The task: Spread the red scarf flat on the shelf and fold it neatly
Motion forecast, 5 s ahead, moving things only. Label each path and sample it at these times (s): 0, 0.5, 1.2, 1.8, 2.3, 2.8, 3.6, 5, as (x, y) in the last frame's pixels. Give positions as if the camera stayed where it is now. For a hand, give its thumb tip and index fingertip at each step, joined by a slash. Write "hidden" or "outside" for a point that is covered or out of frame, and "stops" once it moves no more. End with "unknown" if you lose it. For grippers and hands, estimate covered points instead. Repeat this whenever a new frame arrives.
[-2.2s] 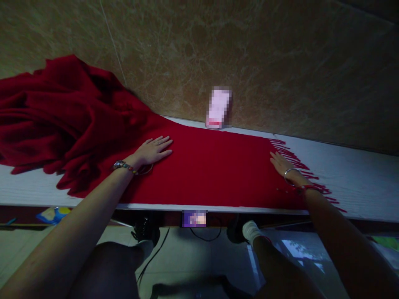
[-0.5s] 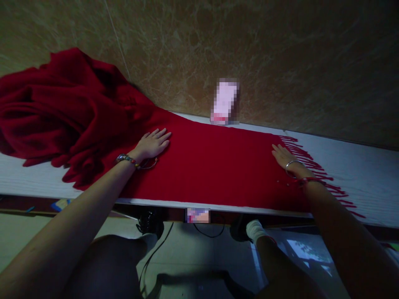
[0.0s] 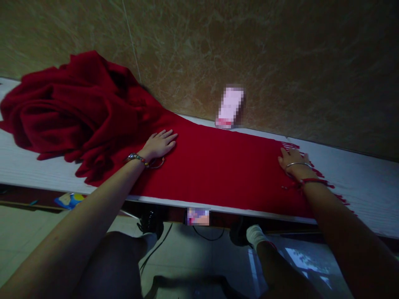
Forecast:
left hand: (174, 141)/(176, 135) (175, 141)/(176, 135) (174, 142)/(176, 135) (178, 140)/(178, 135) (198, 132)/(193, 126) (198, 133)/(194, 127) (194, 163)/(190, 152) (191, 162)/(188, 152)
right hand: (275, 155)/(276, 149) (191, 142)/(192, 133) unknown

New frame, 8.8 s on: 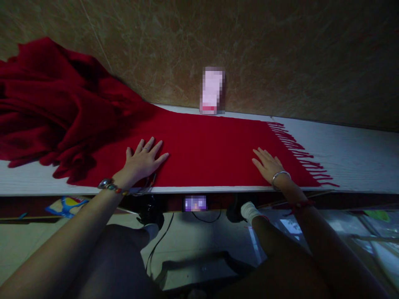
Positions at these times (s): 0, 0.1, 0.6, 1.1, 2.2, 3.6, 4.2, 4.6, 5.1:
left hand: (166, 152)/(161, 142) (164, 152)/(158, 141) (193, 153)/(186, 141) (188, 157)/(184, 145) (162, 146)/(153, 137) (151, 152)/(145, 142) (179, 153)/(175, 140) (157, 150)/(152, 140) (151, 148)/(145, 139)
right hand: (251, 159)/(249, 151) (258, 158)/(256, 151) (226, 155)/(223, 147) (229, 165)/(226, 154) (260, 149)/(260, 143) (264, 155)/(264, 149) (200, 161)/(199, 148) (252, 150)/(252, 144) (270, 149)/(274, 143)

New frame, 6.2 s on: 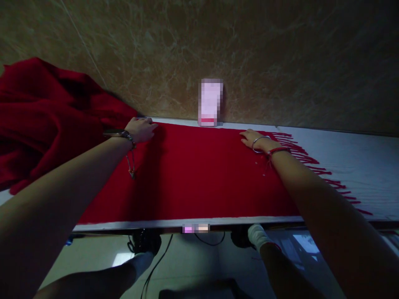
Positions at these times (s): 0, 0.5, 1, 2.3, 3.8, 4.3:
red fringed scarf: (195, 170) (196, 171) (196, 170) (192, 173) (188, 175) (187, 176)
left hand: (153, 132)/(155, 128) (151, 124)/(151, 125) (153, 129)/(157, 130) (136, 130)/(141, 132) (133, 158)/(136, 161) (135, 156)/(135, 161)
right hand: (240, 140)/(236, 135) (239, 140)/(234, 132) (236, 139)/(235, 132) (268, 149)/(267, 149) (235, 140)/(231, 140) (193, 153)/(190, 145)

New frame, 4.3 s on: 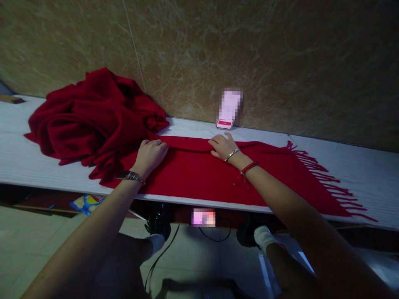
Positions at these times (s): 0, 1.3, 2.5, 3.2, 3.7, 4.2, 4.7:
red fringed scarf: (206, 169) (207, 169) (210, 172) (211, 170) (210, 160) stops
left hand: (166, 147)/(164, 152) (164, 145)/(163, 149) (153, 170)/(158, 166) (172, 167)/(177, 155) (172, 157)/(176, 147) (164, 156)/(171, 152) (164, 158)/(171, 154)
right hand: (212, 150)/(209, 144) (280, 149)/(275, 151) (306, 184)/(295, 183) (292, 185)/(282, 171) (287, 174)/(275, 163) (298, 177)/(287, 170) (318, 172)/(308, 166)

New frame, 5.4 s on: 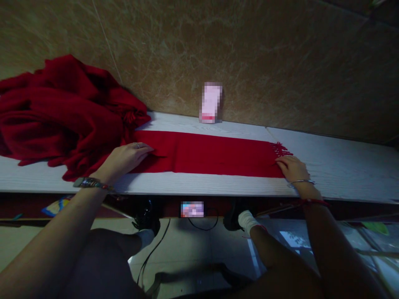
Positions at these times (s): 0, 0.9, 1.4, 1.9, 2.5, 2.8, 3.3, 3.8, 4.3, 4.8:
left hand: (146, 153)/(151, 151) (132, 155)/(137, 155) (131, 167)/(134, 171) (132, 166)/(137, 170) (187, 166)/(187, 153) (185, 170)/(186, 155) (182, 170)/(191, 165) (186, 159)/(189, 159) (171, 164)/(181, 157) (175, 168)/(183, 158)
right hand: (278, 161)/(271, 162) (292, 166)/(286, 165) (287, 173)/(281, 174) (291, 174)/(281, 174) (236, 168)/(230, 163) (226, 172)/(222, 163) (226, 175)/(219, 168) (210, 172)/(207, 167) (238, 170)/(226, 164) (269, 173)/(255, 163)

